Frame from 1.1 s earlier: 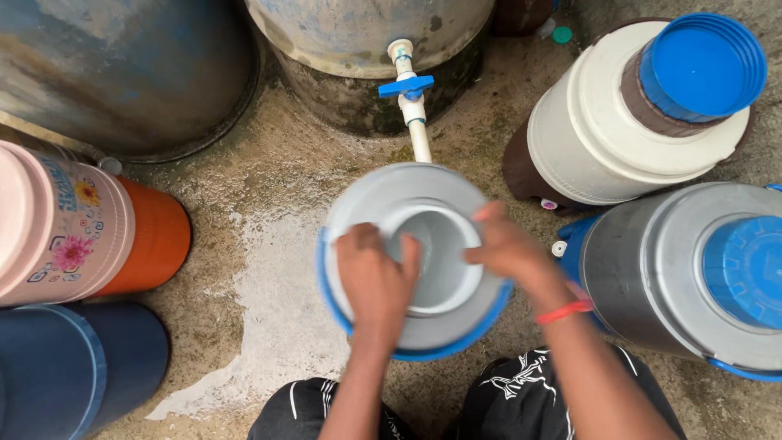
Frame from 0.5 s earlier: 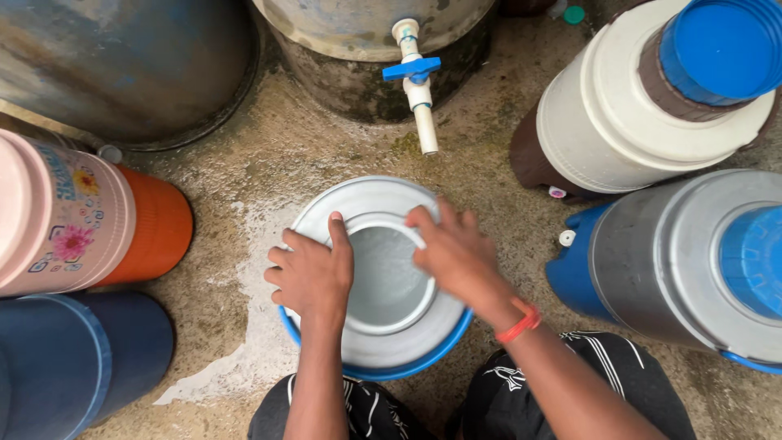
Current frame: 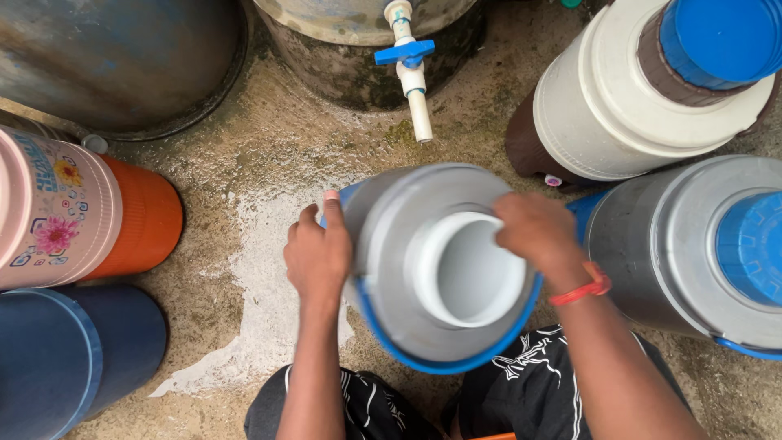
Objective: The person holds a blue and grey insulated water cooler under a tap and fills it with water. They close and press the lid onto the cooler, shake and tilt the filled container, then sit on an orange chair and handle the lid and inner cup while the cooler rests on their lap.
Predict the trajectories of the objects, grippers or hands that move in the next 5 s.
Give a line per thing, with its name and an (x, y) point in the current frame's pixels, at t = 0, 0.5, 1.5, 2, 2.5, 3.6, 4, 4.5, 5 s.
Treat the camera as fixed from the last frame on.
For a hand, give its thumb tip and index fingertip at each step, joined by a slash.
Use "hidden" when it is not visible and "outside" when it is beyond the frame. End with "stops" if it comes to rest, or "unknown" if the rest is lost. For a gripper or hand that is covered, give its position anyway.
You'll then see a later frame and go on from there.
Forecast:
open grey and blue water cooler: (435, 263) (445, 257) (411, 275) (436, 259) (408, 254) (385, 261) (382, 266) (411, 248) (382, 283)
left hand: (331, 195)/(313, 207) (315, 200)/(314, 216) (294, 193)/(302, 222) (303, 197)/(301, 221) (289, 196)/(280, 213) (361, 247)/(302, 185) (365, 242)/(355, 170) (389, 244)/(323, 252) (380, 261)/(416, 195)
right hand: (504, 236)/(502, 225) (530, 248)/(549, 234) (450, 237)/(463, 229) (512, 236)/(527, 220) (464, 235)/(483, 224) (438, 246)/(447, 224) (445, 289)/(449, 167) (439, 213)/(434, 176) (426, 179)/(434, 151)

